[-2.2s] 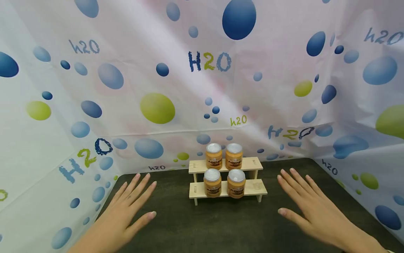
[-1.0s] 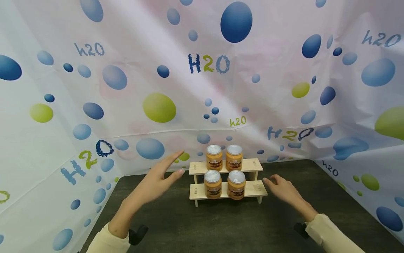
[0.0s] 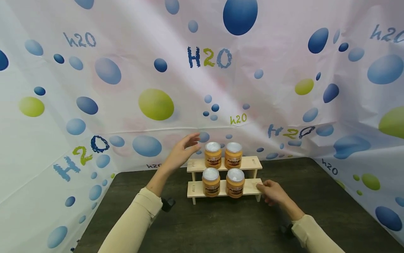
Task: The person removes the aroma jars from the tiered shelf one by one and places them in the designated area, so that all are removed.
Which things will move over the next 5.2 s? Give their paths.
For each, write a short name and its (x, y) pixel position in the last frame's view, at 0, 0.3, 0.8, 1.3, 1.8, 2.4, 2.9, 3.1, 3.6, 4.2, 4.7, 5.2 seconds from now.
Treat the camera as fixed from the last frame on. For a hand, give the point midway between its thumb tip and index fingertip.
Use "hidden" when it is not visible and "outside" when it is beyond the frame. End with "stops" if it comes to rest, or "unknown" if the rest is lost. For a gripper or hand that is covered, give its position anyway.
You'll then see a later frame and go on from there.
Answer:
left hand: (200, 140) (205, 140) (212, 143) (215, 148) (216, 150) (216, 150) (216, 150) (216, 150) (217, 150) (217, 150) (215, 148) (215, 145)

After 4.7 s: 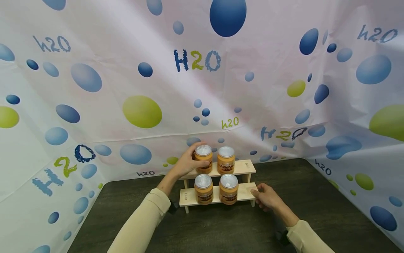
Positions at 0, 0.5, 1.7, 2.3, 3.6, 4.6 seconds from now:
orange aroma jar with silver lid: (203, 159) (203, 157) (200, 156) (199, 159) (195, 156) (192, 155)
left hand: (207, 153) (206, 150) (203, 150) (202, 152) (198, 150) (196, 148)

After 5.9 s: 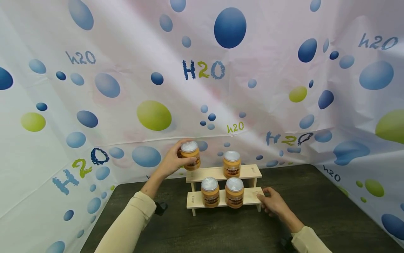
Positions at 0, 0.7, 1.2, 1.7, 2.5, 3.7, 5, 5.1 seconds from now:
orange aroma jar with silver lid: (190, 155) (182, 153) (176, 153) (171, 154) (168, 159) (166, 168) (167, 183) (168, 184)
left hand: (194, 150) (185, 148) (178, 147) (173, 148) (170, 153) (168, 161) (170, 178) (171, 179)

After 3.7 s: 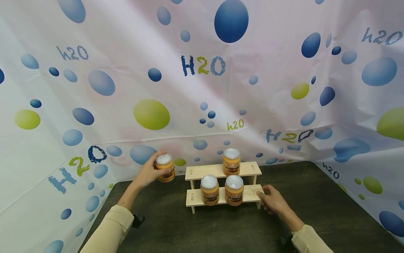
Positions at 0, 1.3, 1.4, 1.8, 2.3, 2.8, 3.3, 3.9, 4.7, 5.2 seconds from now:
orange aroma jar with silver lid: (165, 168) (167, 184) (167, 185) (168, 186) (170, 187) stops
left hand: (167, 161) (169, 177) (170, 178) (171, 180) (172, 180) (172, 181) (172, 181) (169, 171) (183, 154) (197, 151)

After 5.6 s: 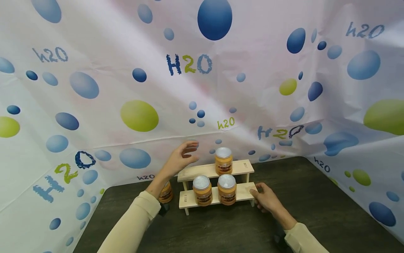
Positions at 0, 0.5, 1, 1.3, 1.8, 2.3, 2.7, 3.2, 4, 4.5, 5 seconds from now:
orange aroma jar with silver lid: (223, 161) (223, 161) (223, 161) (223, 161) (223, 161) (223, 161) (223, 161) (223, 161) (222, 160) (220, 157) (214, 154)
left hand: (198, 150) (210, 153) (220, 154) (222, 155) (224, 155) (225, 155) (225, 156) (225, 156) (224, 155) (223, 153) (216, 149)

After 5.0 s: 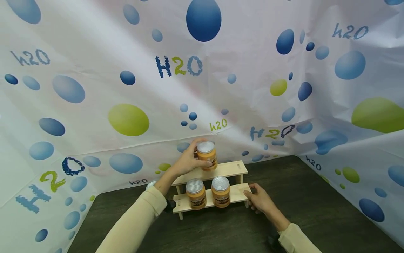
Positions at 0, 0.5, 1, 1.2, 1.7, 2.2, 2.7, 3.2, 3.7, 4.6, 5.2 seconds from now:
orange aroma jar with silver lid: (207, 156) (198, 157) (193, 157) (192, 157) (192, 156) (189, 155) (188, 155) (187, 155) (186, 156) (180, 157) (175, 158)
left hand: (208, 151) (199, 152) (194, 152) (194, 152) (193, 150) (190, 150) (189, 150) (188, 150) (187, 150) (181, 152) (176, 152)

